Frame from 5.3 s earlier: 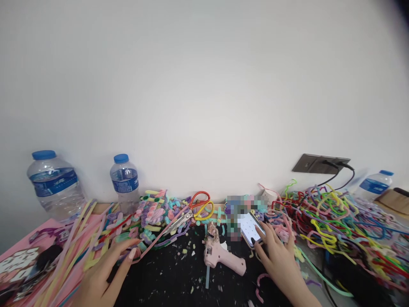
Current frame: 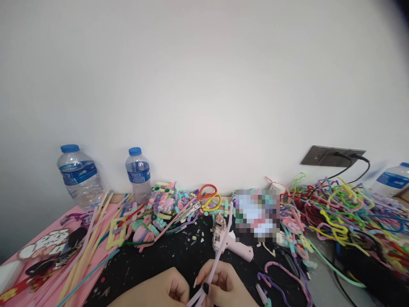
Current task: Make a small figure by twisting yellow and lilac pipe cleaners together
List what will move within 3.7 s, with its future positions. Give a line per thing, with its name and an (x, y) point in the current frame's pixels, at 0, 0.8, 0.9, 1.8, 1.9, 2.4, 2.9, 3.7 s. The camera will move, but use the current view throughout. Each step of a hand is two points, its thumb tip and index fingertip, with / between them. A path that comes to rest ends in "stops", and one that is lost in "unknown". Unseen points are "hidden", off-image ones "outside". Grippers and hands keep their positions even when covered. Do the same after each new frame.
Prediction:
lilac pipe cleaner: (212, 275) (219, 281) (219, 280) (217, 261) (217, 261) (221, 266) (192, 214) hidden
left hand: outside outside outside (192, 277)/(198, 268) (190, 273)/(200, 265) (192, 267)/(197, 269) (174, 237)/(175, 233) unknown
right hand: (200, 294)/(199, 283) (203, 298)/(198, 289) (205, 295)/(198, 287) (210, 261)/(204, 262) (209, 264)/(203, 264) (209, 268)/(202, 264) (235, 252)/(231, 229) (254, 221)/(255, 206)

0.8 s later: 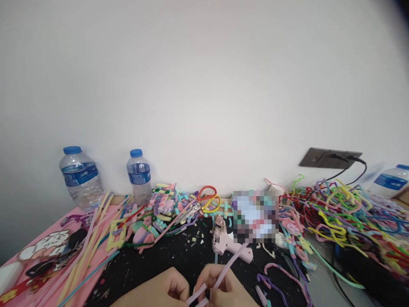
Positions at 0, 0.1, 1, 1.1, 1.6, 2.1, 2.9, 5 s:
lilac pipe cleaner: (219, 282) (219, 281) (217, 262) (217, 262) (221, 267) (192, 215) hidden hidden
left hand: outside outside (192, 278)/(198, 269) (189, 275)/(200, 266) (191, 268)/(197, 270) (174, 238)/(175, 234) unknown
right hand: (203, 299)/(198, 290) (205, 296)/(198, 289) (209, 262)/(204, 263) (209, 264)/(203, 265) (208, 269)/(202, 265) (235, 254)/(231, 230) (254, 222)/(254, 208) (209, 238)/(216, 241)

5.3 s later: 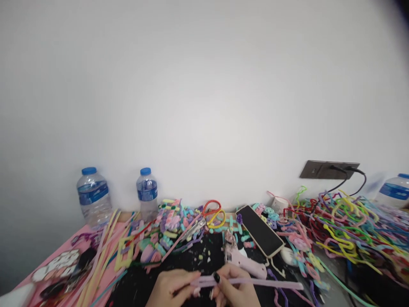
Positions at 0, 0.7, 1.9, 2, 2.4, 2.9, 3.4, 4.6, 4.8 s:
lilac pipe cleaner: (236, 281) (236, 282) (233, 284) (233, 284) (234, 284) (236, 282) (241, 281) (248, 301) (248, 296)
left hand: (198, 288)/(204, 281) (195, 288)/(202, 280) (194, 293)/(199, 284) (194, 292)/(199, 285) (194, 292)/(197, 283) (193, 287)/(198, 289) (200, 299)/outside outside outside
right hand: (214, 275)/(215, 283) (212, 278)/(213, 283) (213, 283)/(214, 287) (213, 283)/(214, 286) (215, 280)/(216, 283) (216, 278)/(217, 280) (210, 293)/(212, 289) (213, 296)/outside (216, 288)/outside

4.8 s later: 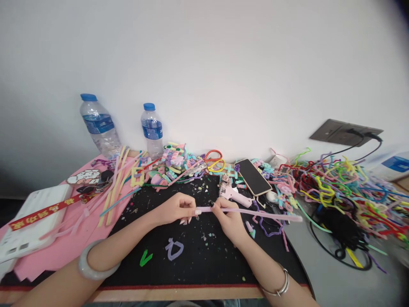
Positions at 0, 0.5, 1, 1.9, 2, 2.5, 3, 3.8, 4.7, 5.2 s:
lilac pipe cleaner: (236, 210) (237, 208) (234, 209) (219, 191) (222, 194) (208, 207) (201, 205) (198, 206) (198, 204) (197, 189)
left hand: (201, 212)/(193, 217) (202, 204)/(199, 213) (203, 207)/(201, 216) (186, 178)/(189, 187) (190, 184)/(191, 190) (193, 186)/(192, 195) (197, 193)/(196, 204) (196, 194)/(196, 200) (194, 193)/(196, 201) (178, 175)/(179, 178)
right hand: (212, 203)/(219, 216) (214, 200)/(219, 214) (208, 203)/(214, 217) (204, 183)/(206, 195) (202, 185)/(203, 198) (205, 191)/(202, 194) (207, 201)/(210, 211) (214, 193)/(216, 204) (218, 191)/(216, 196) (234, 194)/(233, 179)

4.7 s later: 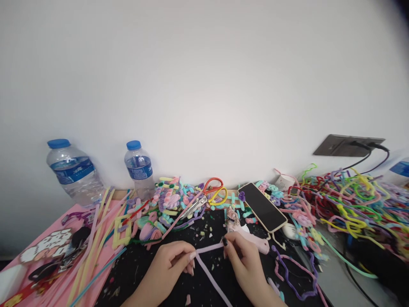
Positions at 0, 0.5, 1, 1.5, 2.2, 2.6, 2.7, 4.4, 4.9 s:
pink hot glue gun: (242, 233) (238, 233) (238, 233) (234, 228) stops
lilac pipe cleaner: (203, 265) (199, 239) (197, 225) (180, 203) (186, 195) stops
yellow pipe cleaner: hidden hidden hidden hidden (359, 221) (330, 210) (311, 203) (186, 274) (212, 256)
left hand: (196, 252)/(199, 264) (173, 227)/(175, 227) (169, 223)/(167, 220) (163, 221)/(162, 215) (188, 233)/(185, 240) (190, 236)/(186, 241) (189, 235)/(186, 242) (179, 227)/(179, 227) (175, 232)/(177, 230)
right hand: (227, 242)/(225, 250) (245, 238)/(240, 216) (249, 245)/(240, 227) (243, 235)/(238, 217) (333, 217)/(357, 206) (302, 204)/(294, 198) (287, 204)/(278, 199) unknown

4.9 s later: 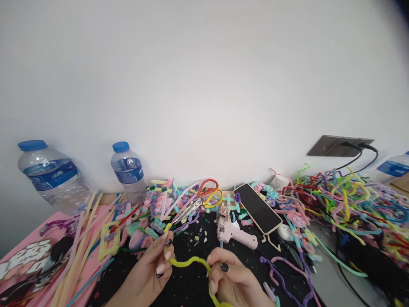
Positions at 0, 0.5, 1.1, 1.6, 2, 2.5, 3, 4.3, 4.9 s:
yellow pipe cleaner: (206, 264) (227, 278) (226, 268) (226, 267) (226, 271) (231, 279) (228, 271) (227, 259) (235, 279)
left hand: (167, 238)/(169, 237) (190, 252)/(191, 270) (187, 250)/(188, 264) (183, 246)/(182, 258) (184, 248)/(181, 258) (184, 242)/(186, 249) (191, 251)/(193, 262) (186, 245)/(188, 254) (186, 262)/(189, 267)
right hand: (226, 266)/(213, 268) outside/(197, 300) (205, 265)/(214, 285) (208, 261)/(214, 280) (205, 268)/(213, 290) (201, 275)/(211, 296) (203, 265)/(213, 287) (214, 249)/(220, 269) (205, 258)/(216, 284)

